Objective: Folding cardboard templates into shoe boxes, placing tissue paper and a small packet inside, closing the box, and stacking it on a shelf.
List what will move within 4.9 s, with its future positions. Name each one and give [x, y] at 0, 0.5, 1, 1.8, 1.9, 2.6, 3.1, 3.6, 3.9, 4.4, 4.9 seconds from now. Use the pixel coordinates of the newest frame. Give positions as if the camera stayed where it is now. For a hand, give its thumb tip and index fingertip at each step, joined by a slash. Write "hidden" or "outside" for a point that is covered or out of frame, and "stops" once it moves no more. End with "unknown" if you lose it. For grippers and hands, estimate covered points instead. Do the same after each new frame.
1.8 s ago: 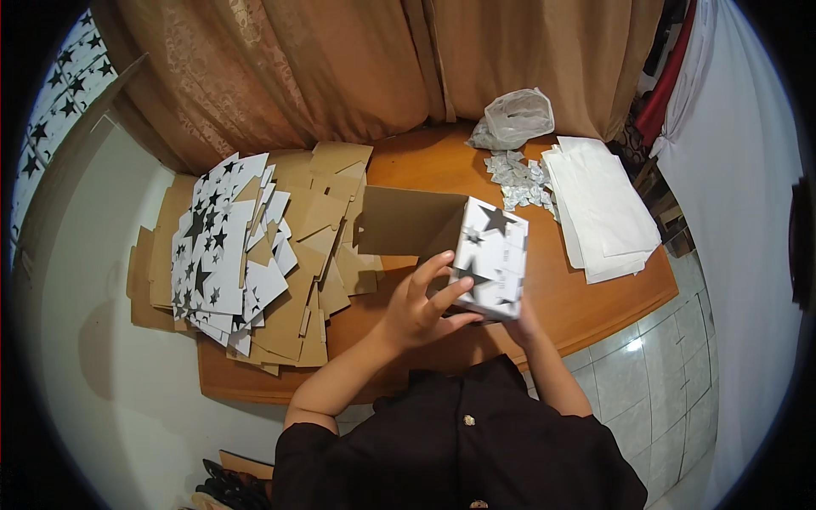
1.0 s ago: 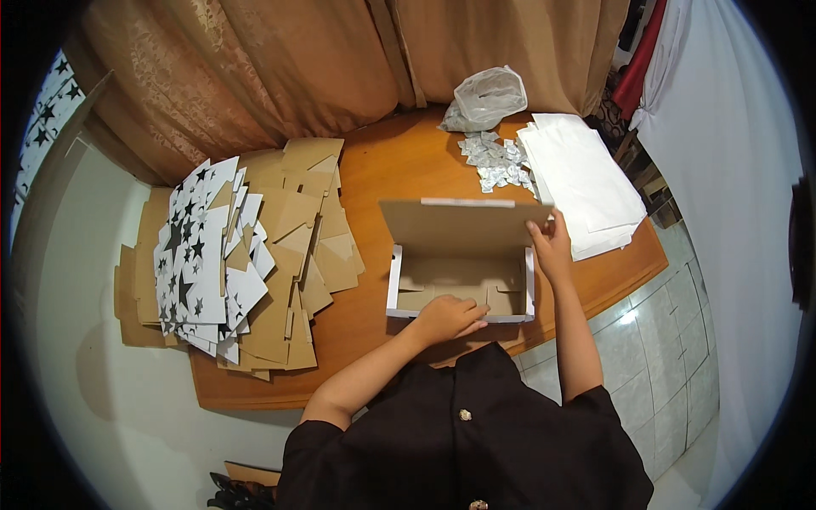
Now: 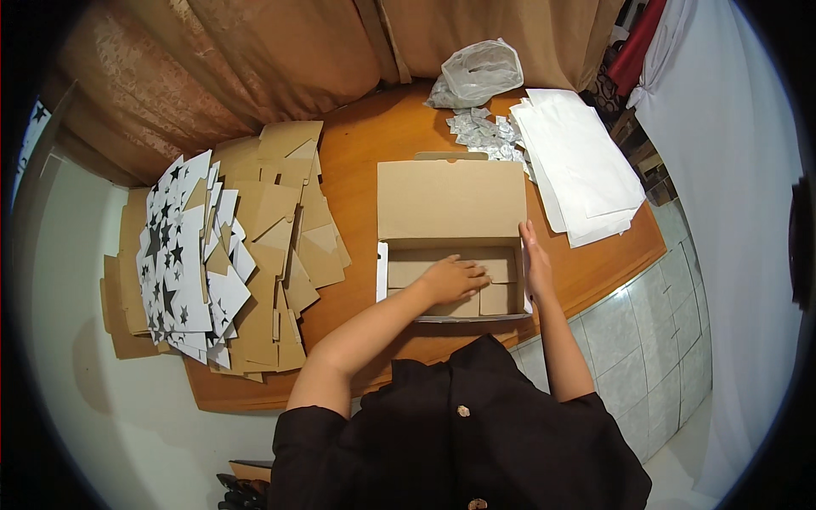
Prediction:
star-patterned shoe box: [453, 261] [454, 261] [453, 263] [440, 256] [427, 254] [410, 246] stops
white tissue paper sheet: [580, 161] [580, 161] [580, 161] [580, 161] [580, 161] [584, 161] [583, 160] [581, 166] [507, 199] [413, 180] [411, 247]
left hand: [471, 297]/[483, 282] [461, 288]/[472, 270] [385, 274]/[381, 247] [387, 323]/[380, 313] [377, 323]/[371, 317] [373, 289]/[370, 276] [446, 257]/[450, 251] [516, 241]/[523, 217] [496, 226]/[512, 212] [330, 144]/[344, 151] [432, 271]/[438, 238]
right hand: [527, 241]/[521, 225] [521, 268]/[525, 242] [525, 269]/[519, 255] [502, 295]/[502, 297] [491, 291]/[491, 294] [560, 232]/[569, 218] [575, 218]/[584, 203] [560, 219]/[561, 215] [532, 267]/[538, 254] [500, 243]/[500, 228] [471, 280]/[482, 282]

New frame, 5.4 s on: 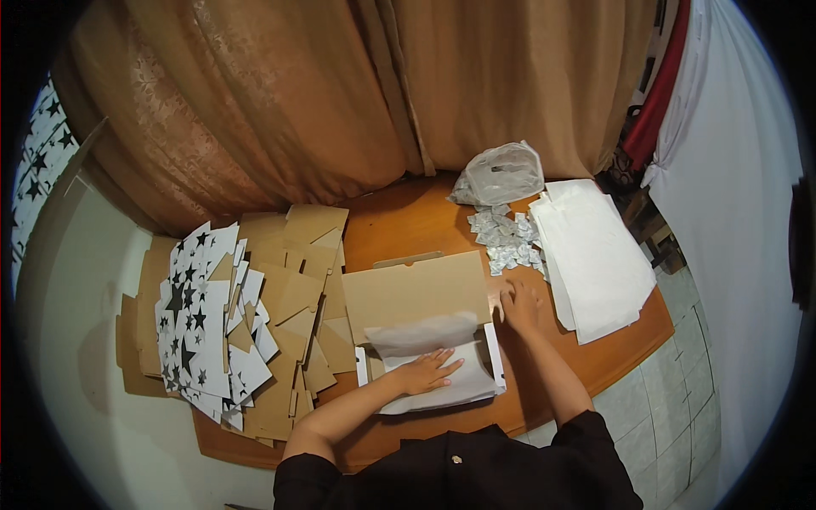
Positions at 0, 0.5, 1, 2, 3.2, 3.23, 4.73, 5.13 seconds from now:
star-patterned shoe box: [425, 342] [428, 351] [427, 347] [422, 384] [439, 387] [444, 386] [444, 370] [444, 370]
white tissue paper sheet: [431, 365] [424, 363] [423, 368] [426, 425] [429, 416] [432, 414] [441, 395] [441, 399]
small silica gel packet: hidden hidden [501, 302] [458, 395] [454, 404] [457, 406] hidden hidden
left hand: [450, 384]/[461, 365] [441, 411]/[443, 398] [424, 399]/[425, 401] [417, 457]/[424, 448] [439, 446]/[438, 440] [436, 444]/[437, 438] [428, 389]/[419, 384] [432, 387]/[423, 382]
right hand: [503, 297]/[509, 282] [501, 283]/[503, 279] [516, 293]/[515, 291] [475, 376]/[467, 364] [479, 388]/[466, 382] [480, 391]/[467, 387] [473, 381]/[474, 376] [482, 351]/[481, 347]

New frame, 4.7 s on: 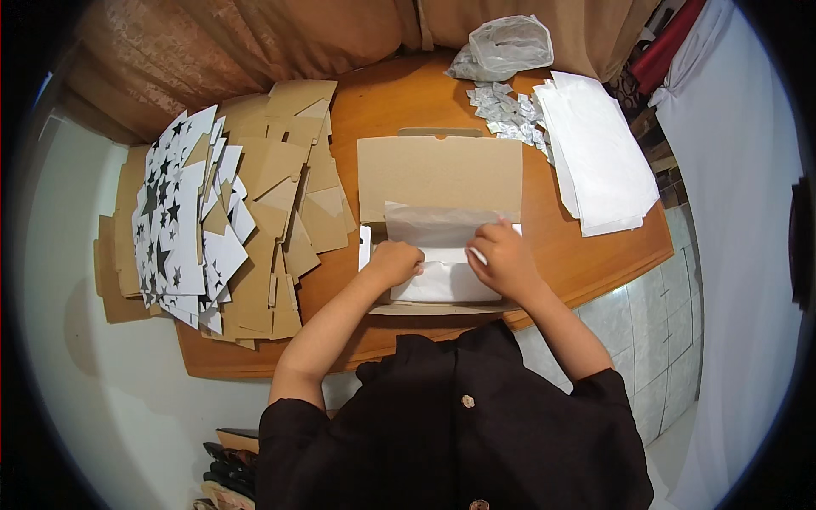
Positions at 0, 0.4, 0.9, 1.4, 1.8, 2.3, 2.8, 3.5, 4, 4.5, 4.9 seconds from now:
star-patterned shoe box: [440, 242] [440, 242] [440, 242] [440, 242] [440, 242] [440, 242] [442, 243] [428, 229] [423, 225] stops
white tissue paper sheet: [444, 258] [443, 267] [435, 288] [437, 278] [439, 279] [441, 283] [427, 281] [427, 281] [427, 281] hidden hidden
left hand: [421, 272]/[411, 267] [425, 271]/[415, 265] [415, 271]/[419, 261] [394, 251]/[395, 248] [415, 277]/[426, 261] [414, 298]/[418, 270] [389, 314]/[385, 307] [393, 302]/[393, 295] [391, 285]/[390, 278] [415, 278]/[417, 268] [417, 280]/[422, 277]
right hand: [475, 258]/[476, 252] [484, 223]/[484, 218] [469, 278]/[469, 276] [478, 251]/[480, 253] [461, 274]/[458, 269] [458, 262]/[449, 250] [495, 317]/[492, 304] [487, 281]/[483, 266] [502, 156]/[487, 154] [477, 267]/[480, 230] [458, 263]/[453, 238]

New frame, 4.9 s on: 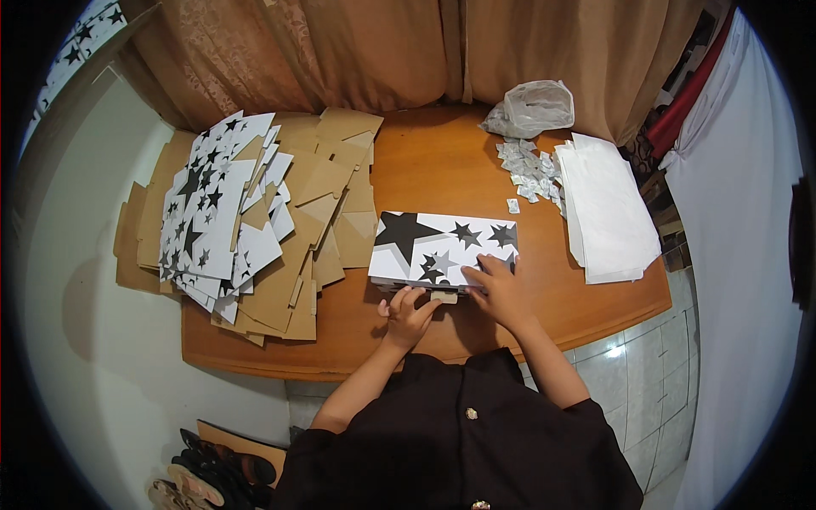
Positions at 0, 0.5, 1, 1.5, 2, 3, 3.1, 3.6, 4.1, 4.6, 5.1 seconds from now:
star-patterned shoe box: [444, 254] [443, 254] [445, 251] [450, 247] [450, 243] [449, 242] [444, 243] [453, 244] [462, 295] [242, 383] hidden
left hand: [431, 306]/[437, 303] [436, 308]/[438, 296] [421, 288]/[422, 275] [440, 286]/[429, 276] [442, 280]/[436, 273] [439, 282]/[435, 274] [439, 288]/[437, 273] [442, 331]/[447, 316] [469, 349]/[432, 313] [315, 486]/[224, 428] unknown
right hand: [471, 293]/[469, 271] [471, 296]/[465, 282] [476, 286]/[472, 285] [461, 288]/[465, 285] [461, 279]/[464, 274] [469, 260]/[472, 251] [482, 240]/[485, 224] [493, 226]/[499, 206] [518, 338]/[511, 300] [364, 464]/[353, 372] outside

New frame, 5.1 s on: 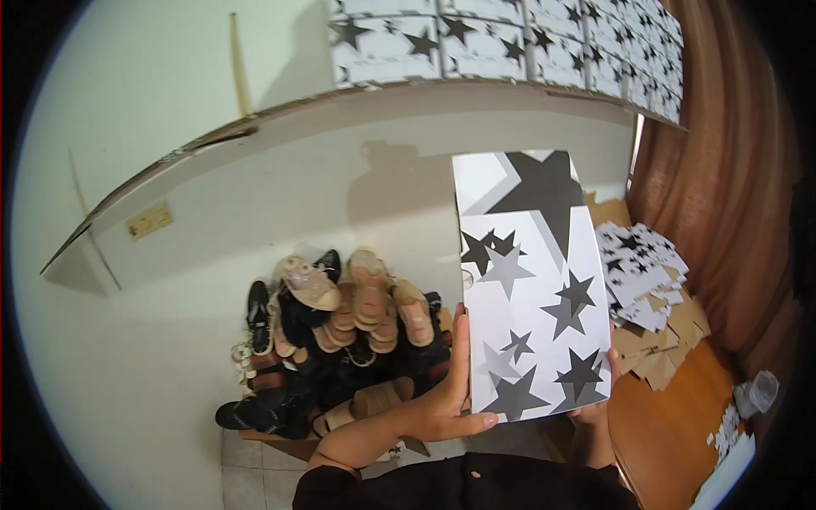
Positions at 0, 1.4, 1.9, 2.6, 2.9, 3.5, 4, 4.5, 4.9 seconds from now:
star-patterned shoe box: [533, 287] outside outside hidden hidden hidden hidden hidden hidden
star-patterned cardboard box template: [634, 261] [634, 261] [634, 261] [634, 261] [634, 261] [612, 260] [636, 255] [661, 341] [670, 404]
left hand: [497, 421]/[459, 319] outside [336, 25]/[317, 15] [476, 328]/[480, 318] [555, 344]/[557, 334] [590, 321]/[603, 309] [608, 242]/[608, 241] [625, 228]/[632, 238] [705, 316]/[703, 321]
right hand: [565, 424]/[609, 340] outside outside [518, 315]/[522, 304] [591, 346]/[594, 340] [628, 340]/[629, 335] [650, 366]/[653, 363] [695, 433]/[695, 415] [670, 443]/[660, 442]

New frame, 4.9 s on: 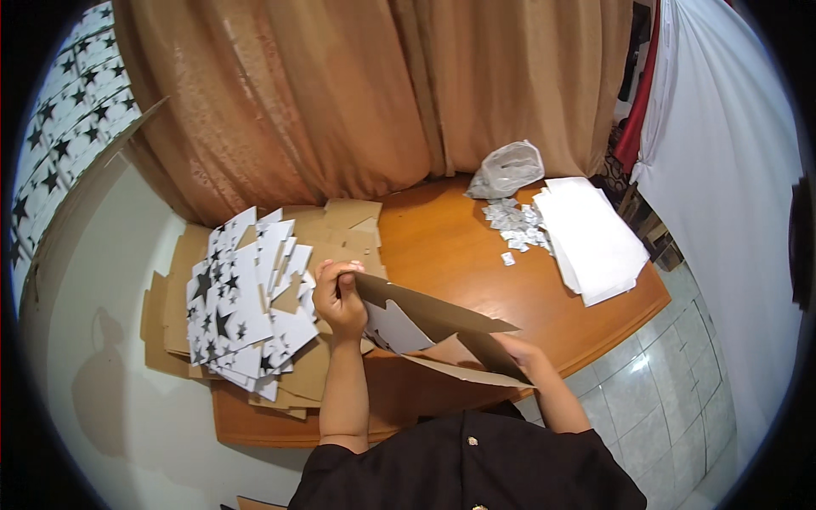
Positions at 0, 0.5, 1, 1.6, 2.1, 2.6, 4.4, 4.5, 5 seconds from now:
star-patterned cardboard box template: [433, 334] [594, 210] [550, 260] [545, 273] [504, 322] [520, 283] [490, 327] [502, 319] [490, 323]
left hand: [348, 273]/[353, 272] [423, 239]/[428, 230] [414, 292]/[438, 301] [402, 282]/[419, 291] [398, 322]/[412, 333] [402, 334]/[412, 329] [489, 346]/[479, 285] [473, 319]/[468, 283] [473, 353]/[473, 340]
right hand: [482, 334]/[473, 338] [515, 321]/[499, 339] [565, 274]/[552, 283] [553, 275]/[535, 287] [539, 281]/[529, 292] [557, 296]/[542, 287] [538, 339]/[539, 314] [540, 335]/[545, 323] [528, 333]/[523, 325]

